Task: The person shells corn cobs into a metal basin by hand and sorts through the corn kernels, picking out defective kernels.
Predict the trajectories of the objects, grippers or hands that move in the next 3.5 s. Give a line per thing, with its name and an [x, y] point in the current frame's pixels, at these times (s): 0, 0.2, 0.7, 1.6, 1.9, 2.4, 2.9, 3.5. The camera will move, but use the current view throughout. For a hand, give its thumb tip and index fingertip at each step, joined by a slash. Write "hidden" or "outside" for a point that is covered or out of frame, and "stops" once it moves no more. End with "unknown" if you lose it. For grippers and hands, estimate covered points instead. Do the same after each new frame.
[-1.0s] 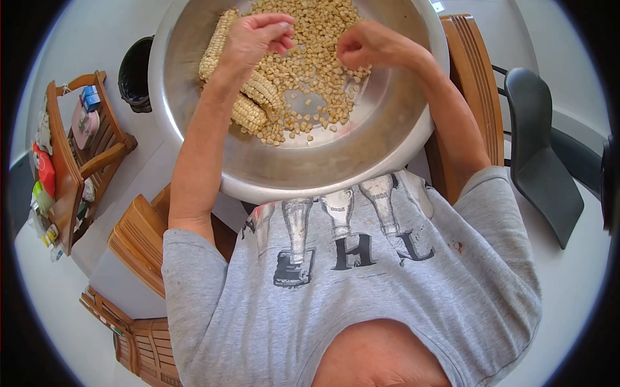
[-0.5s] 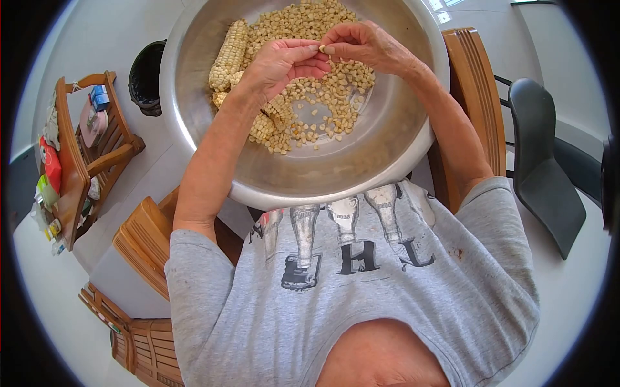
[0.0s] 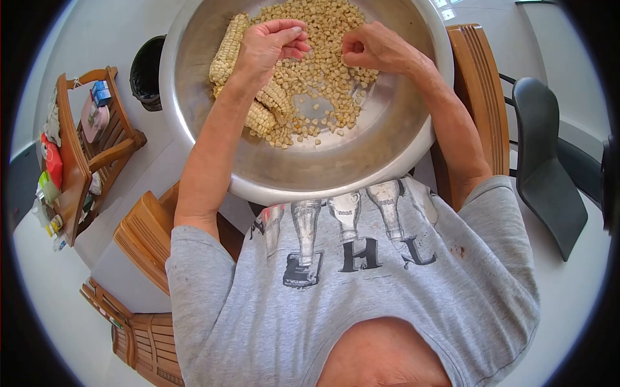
left hand: [299, 29]/[304, 27] [301, 30]/[306, 27] [298, 27]/[303, 26] [275, 24]/[284, 15] [276, 23]/[284, 16] [281, 18]/[284, 17] [276, 19]/[283, 14] [325, 46]/[324, 41]
right hand: [350, 57]/[353, 54] [344, 65]/[347, 61] [350, 53]/[346, 48] [359, 42]/[345, 30] [346, 64]/[330, 67] [358, 68]/[356, 67] [348, 34]/[341, 17] [322, 21]/[305, 43]

